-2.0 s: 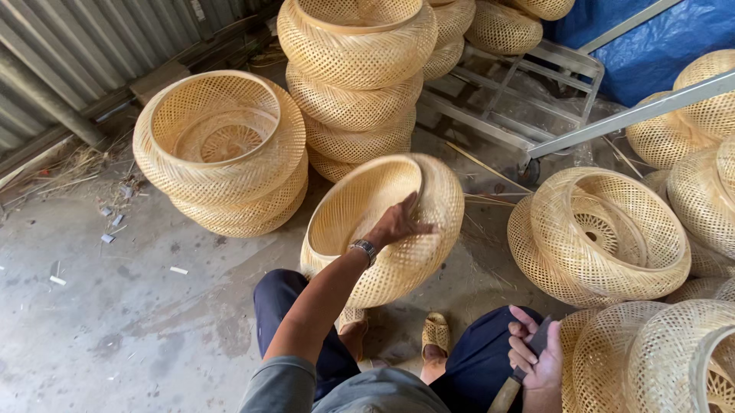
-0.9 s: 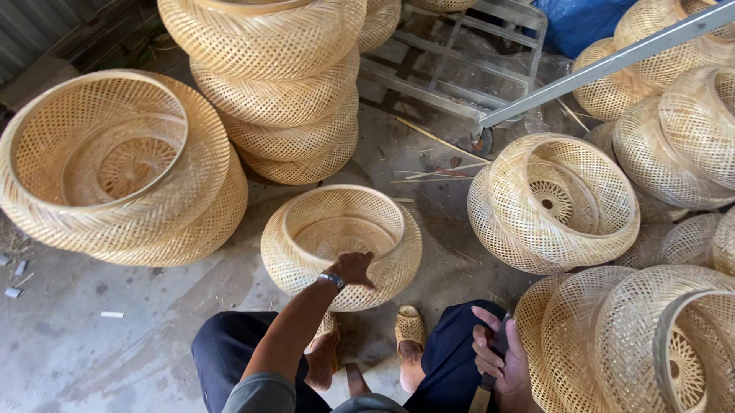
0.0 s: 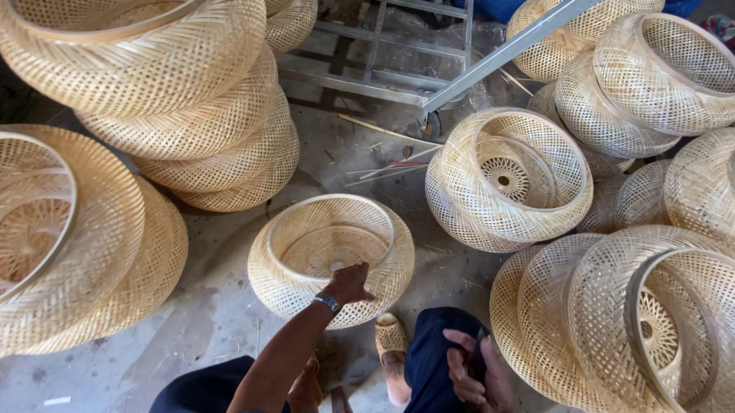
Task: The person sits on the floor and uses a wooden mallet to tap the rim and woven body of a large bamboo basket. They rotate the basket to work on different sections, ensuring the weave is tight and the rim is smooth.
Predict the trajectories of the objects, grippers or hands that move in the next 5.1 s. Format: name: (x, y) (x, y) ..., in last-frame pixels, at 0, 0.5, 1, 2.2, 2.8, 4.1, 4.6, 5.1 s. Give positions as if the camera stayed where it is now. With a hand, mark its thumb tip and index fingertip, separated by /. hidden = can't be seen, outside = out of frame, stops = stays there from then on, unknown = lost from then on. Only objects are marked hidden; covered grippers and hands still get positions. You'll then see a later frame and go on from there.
round woven bamboo basket: (331, 259) (359, 202) (356, 191) (361, 164) stops
round woven bamboo basket: (516, 173) (516, 173) (519, 165) (470, 233) (386, 271) hidden hidden hidden
round woven bamboo basket: (469, 210) (469, 210) (469, 210) (469, 210) (469, 210) (495, 189) (501, 169) (502, 163)
wooden-handled knife: (477, 361) (468, 362) (494, 198) (504, 255) (461, 260) hidden hidden (550, 199)
left hand: (375, 303)/(363, 271) (371, 255)/(378, 228) (365, 252)/(366, 226) (369, 224)/(362, 221) (362, 338)/(367, 273) unknown
right hand: (486, 339)/(447, 333) (483, 349)/(443, 341) (479, 204)/(509, 183) (489, 270)/(500, 251) (421, 319)/(405, 284) (443, 228)/(467, 205) (469, 197)/(485, 189) (521, 147)/(523, 150)

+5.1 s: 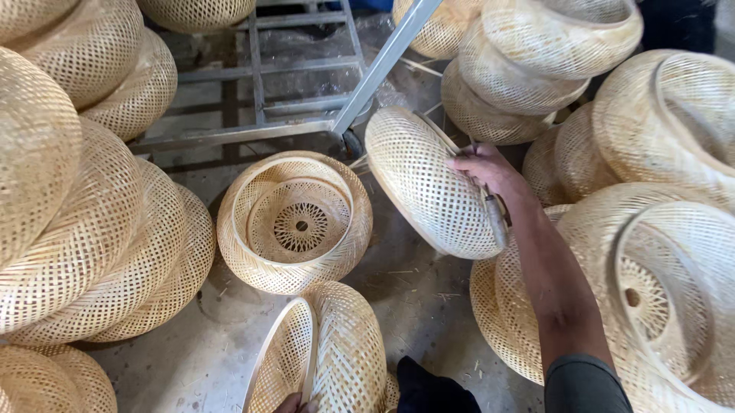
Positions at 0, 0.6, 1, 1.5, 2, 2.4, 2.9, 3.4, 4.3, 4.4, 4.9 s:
round woven bamboo basket: hidden outside outside (329, 403) outside outside outside outside outside outside outside
round woven bamboo basket: (434, 184) (670, 227) outside outside outside outside outside stops
wooden-handled knife: (491, 206) outside outside outside outside outside outside outside outside outside outside
right hand: (446, 163)/(450, 163) outside outside outside outside outside outside outside outside outside outside/(372, 412)

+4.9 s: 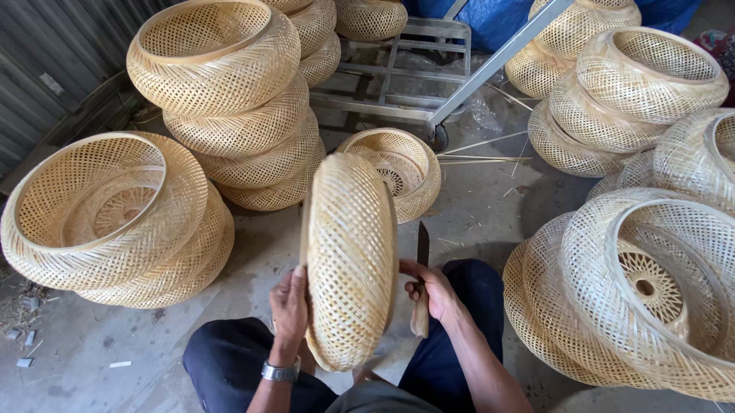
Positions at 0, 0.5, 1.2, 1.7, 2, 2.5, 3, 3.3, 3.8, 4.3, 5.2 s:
round woven bamboo basket: (349, 260) (364, 263) (364, 247) (360, 241) (326, 227) (310, 227) (316, 219) (315, 231) (302, 229) (288, 246) (286, 257)
wooden-handled knife: (421, 279) (414, 283) (424, 282) (427, 280) (440, 257) (437, 290) (432, 284) (436, 283) (435, 287) (508, 232) (422, 178)
left hand: (297, 272)/(313, 273) (322, 272)/(333, 274) (318, 271)/(329, 270) (301, 267)/(314, 271) (221, 265)/(239, 280) (178, 275)/(205, 262) (159, 289)/(181, 245) (142, 253)/(174, 227) (168, 227)/(174, 120) (212, 238)/(189, 126) (237, 253)/(212, 132)
right hand: (412, 264)/(402, 266) (404, 264)/(399, 276) (415, 269)/(411, 276) (421, 263)/(418, 264) (436, 236)/(427, 241) (447, 232)/(424, 232) (448, 229)/(429, 223) (447, 230)/(430, 225) (449, 240)/(432, 236) (507, 206)/(498, 184) (337, 226)/(271, 172)

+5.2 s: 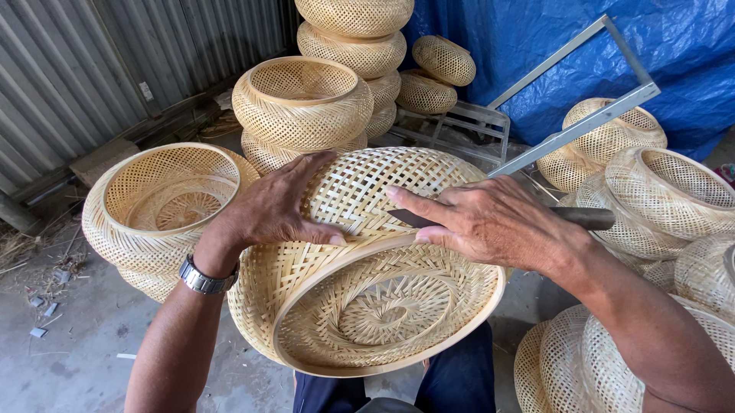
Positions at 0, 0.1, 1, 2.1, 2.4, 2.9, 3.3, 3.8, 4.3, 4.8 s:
round woven bamboo basket: (367, 262) (366, 262) (365, 263) (368, 260) (373, 268) (377, 269) (374, 268) (355, 253) stops
wooden-handled knife: (503, 218) (501, 218) (491, 216) (528, 191) (474, 203) (479, 176) (462, 172) (510, 188) (495, 221) (482, 222)
left hand: (335, 249)/(330, 154) (336, 250)/(330, 154) (338, 252)/(331, 155) (317, 256)/(314, 157) (334, 260)/(326, 164) (347, 266)/(328, 162) (339, 262)/(318, 151) (288, 240)/(283, 153) stops
right hand: (424, 242)/(387, 192) (419, 240)/(381, 189) (410, 239)/(370, 200) (445, 183)/(433, 133) (406, 215)/(377, 170) (375, 206)/(335, 172) (356, 169)/(326, 143) (440, 195)/(407, 148) (404, 253)/(356, 213) (393, 242)/(357, 216)

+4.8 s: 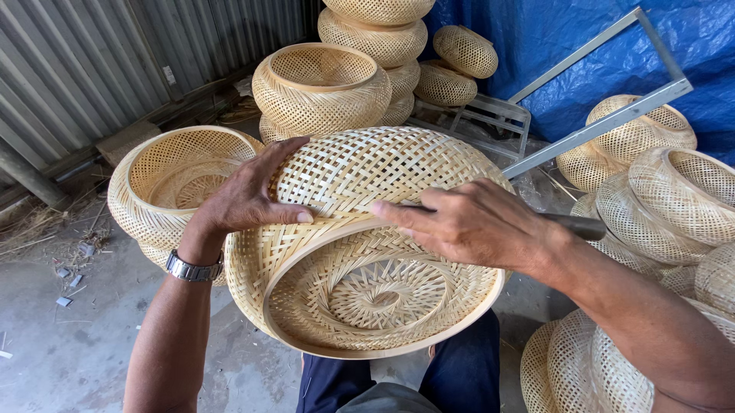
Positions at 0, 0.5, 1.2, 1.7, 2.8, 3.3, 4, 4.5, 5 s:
round woven bamboo basket: (367, 242) (357, 242) (349, 231) (422, 255) (417, 255) stops
wooden-handled knife: (505, 219) (540, 237) (500, 311) (585, 311) (574, 233) (558, 223) (544, 234) (543, 232) (566, 227)
left hand: (306, 226)/(306, 140) (257, 233)/(260, 148) (219, 242)/(211, 160) (292, 293)/(292, 218) (370, 260)/(363, 158) stops
right hand: (412, 235)/(377, 207) (507, 182)/(511, 168) (502, 271)/(487, 276) (581, 276)/(565, 242) (466, 244)/(435, 199) (447, 242)/(409, 205) (438, 240)/(406, 191) (442, 230)/(414, 199) (462, 223)/(433, 172)

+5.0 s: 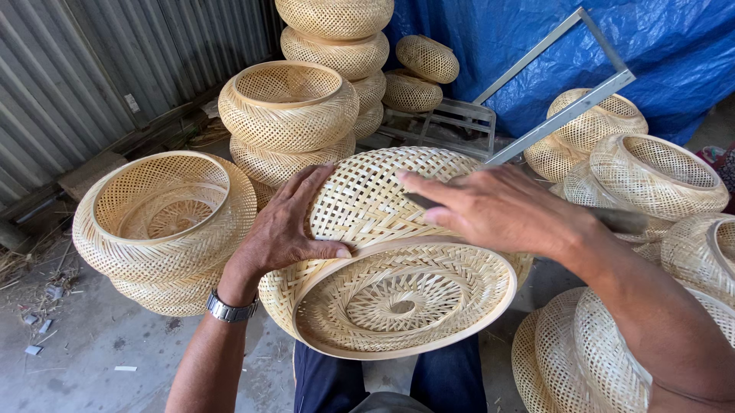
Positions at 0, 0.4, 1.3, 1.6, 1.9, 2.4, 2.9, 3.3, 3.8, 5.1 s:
wooden-handled knife: (526, 211) (533, 195) (512, 208) (524, 208) (512, 214) (548, 191) (542, 226) (536, 226) (533, 251) (555, 256)
right hand: (432, 217)/(400, 171) (415, 222)/(377, 196) (413, 238)/(376, 209) (429, 218)/(394, 178) (419, 230)/(387, 186) (450, 180)/(432, 146) (475, 225)/(452, 170) (465, 227)/(439, 192) (433, 242)/(404, 224) (472, 220)/(441, 195)

